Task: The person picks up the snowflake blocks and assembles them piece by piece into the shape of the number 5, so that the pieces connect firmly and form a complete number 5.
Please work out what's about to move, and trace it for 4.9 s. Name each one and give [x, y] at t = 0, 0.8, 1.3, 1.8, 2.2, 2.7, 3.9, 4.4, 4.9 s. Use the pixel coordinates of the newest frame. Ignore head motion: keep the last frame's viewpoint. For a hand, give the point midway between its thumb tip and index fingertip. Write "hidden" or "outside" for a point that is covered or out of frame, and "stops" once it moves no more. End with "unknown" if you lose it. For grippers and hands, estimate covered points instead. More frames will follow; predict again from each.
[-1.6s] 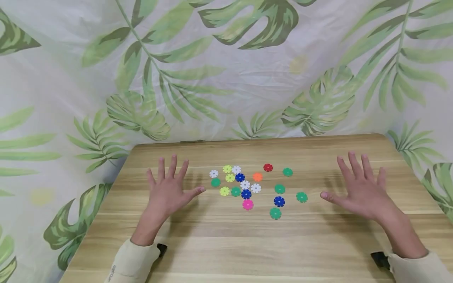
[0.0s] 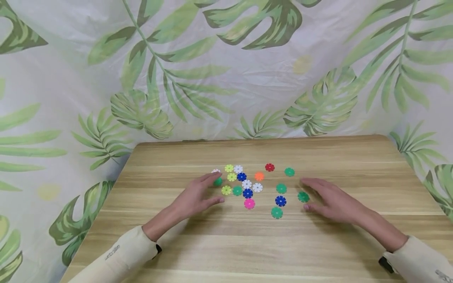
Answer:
green snowflake block: [303, 197] [303, 197] [303, 197] [305, 196] [305, 189] [299, 182] [282, 165] [277, 166] [273, 170]
yellow snowflake block: [226, 190] [226, 190] [227, 191] [226, 191] [229, 182] [235, 173] [251, 161] [257, 166] [260, 170]
left hand: [215, 185] [220, 187] [220, 189] [220, 190] [221, 181] [228, 172] [243, 159] [248, 164] [250, 168]
right hand: [292, 191] [291, 195] [290, 196] [291, 196] [294, 190] [288, 180] [271, 165] [267, 165] [263, 169]

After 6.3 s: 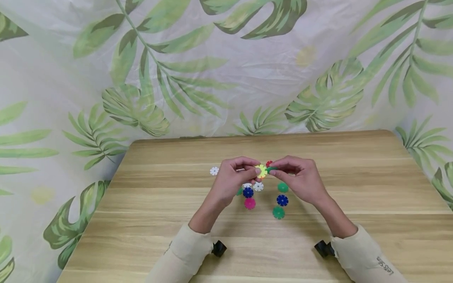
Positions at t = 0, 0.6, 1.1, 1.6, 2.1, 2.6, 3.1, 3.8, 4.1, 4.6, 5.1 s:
green snowflake block: [270, 169] [270, 169] [276, 166] [278, 167] [285, 163] stops
yellow snowflake block: [261, 171] [262, 171] [266, 168] [267, 169] [273, 164] [275, 163] [275, 163] stops
left hand: [251, 168] [253, 167] [252, 167] [254, 167] [253, 170] [236, 171] [223, 165] [226, 175] stops
right hand: [261, 170] [260, 171] [264, 168] [263, 168] [268, 164] [271, 163] [270, 163] stops

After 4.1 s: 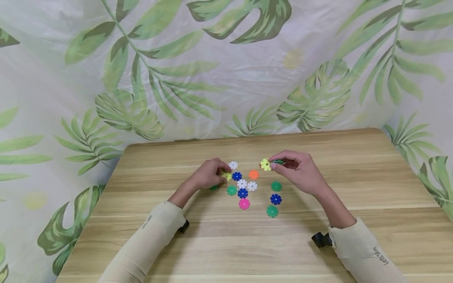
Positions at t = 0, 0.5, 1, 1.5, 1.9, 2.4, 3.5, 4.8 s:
yellow snowflake block: [227, 176] [225, 177] [225, 177] [228, 171] [237, 163] [248, 162] [252, 166] [254, 166]
left hand: [221, 176] [220, 179] [220, 179] [223, 172] [232, 164] [239, 161] [242, 166] [244, 167]

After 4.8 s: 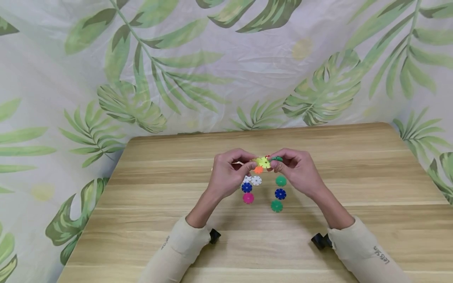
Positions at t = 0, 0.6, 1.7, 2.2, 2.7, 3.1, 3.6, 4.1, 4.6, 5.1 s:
green snowflake block: [277, 159] [280, 159] [292, 159] [292, 158] [293, 159] [293, 159] [292, 160] stops
yellow snowflake block: [265, 162] [268, 161] [282, 158] [283, 158] [283, 158] [283, 158] [283, 158] stops
yellow snowflake block: [259, 161] [261, 162] [270, 159] [270, 159] [270, 159] [270, 159] [270, 160] stops
yellow snowflake block: hidden hidden [228, 166] [228, 166] [228, 166] [227, 165] [227, 165] [236, 159] [244, 157] [245, 157]
left hand: [248, 162] [248, 161] [229, 152] [223, 155] [221, 161] [221, 163] [222, 165] [231, 161] [237, 155] [235, 155]

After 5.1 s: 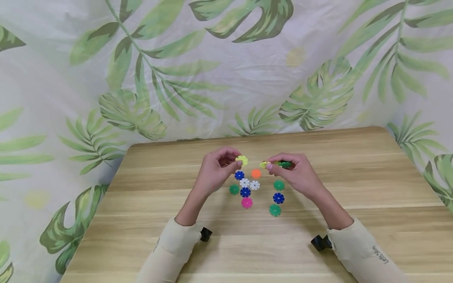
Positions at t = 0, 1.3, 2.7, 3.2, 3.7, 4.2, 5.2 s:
yellow snowflake block: [264, 165] [262, 166] [263, 171] [265, 167] [267, 169] [271, 164] [274, 163]
yellow snowflake block: [242, 161] [250, 167] [253, 173] [255, 169] [257, 173] [261, 167] [264, 165]
left hand: [233, 160] [241, 165] [244, 170] [246, 170] [249, 172] [236, 163] [211, 169]

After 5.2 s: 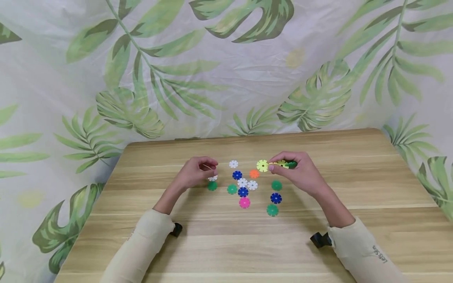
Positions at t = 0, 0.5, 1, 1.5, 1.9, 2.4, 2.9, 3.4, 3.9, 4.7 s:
white snowflake block: [212, 178] [213, 176] [213, 176] [216, 177] [226, 166] [240, 161] [244, 163] [246, 165] stops
left hand: [209, 168] [206, 173] [207, 174] [209, 172] [219, 164] [231, 160] [235, 162] [238, 163] [240, 165] [242, 165]

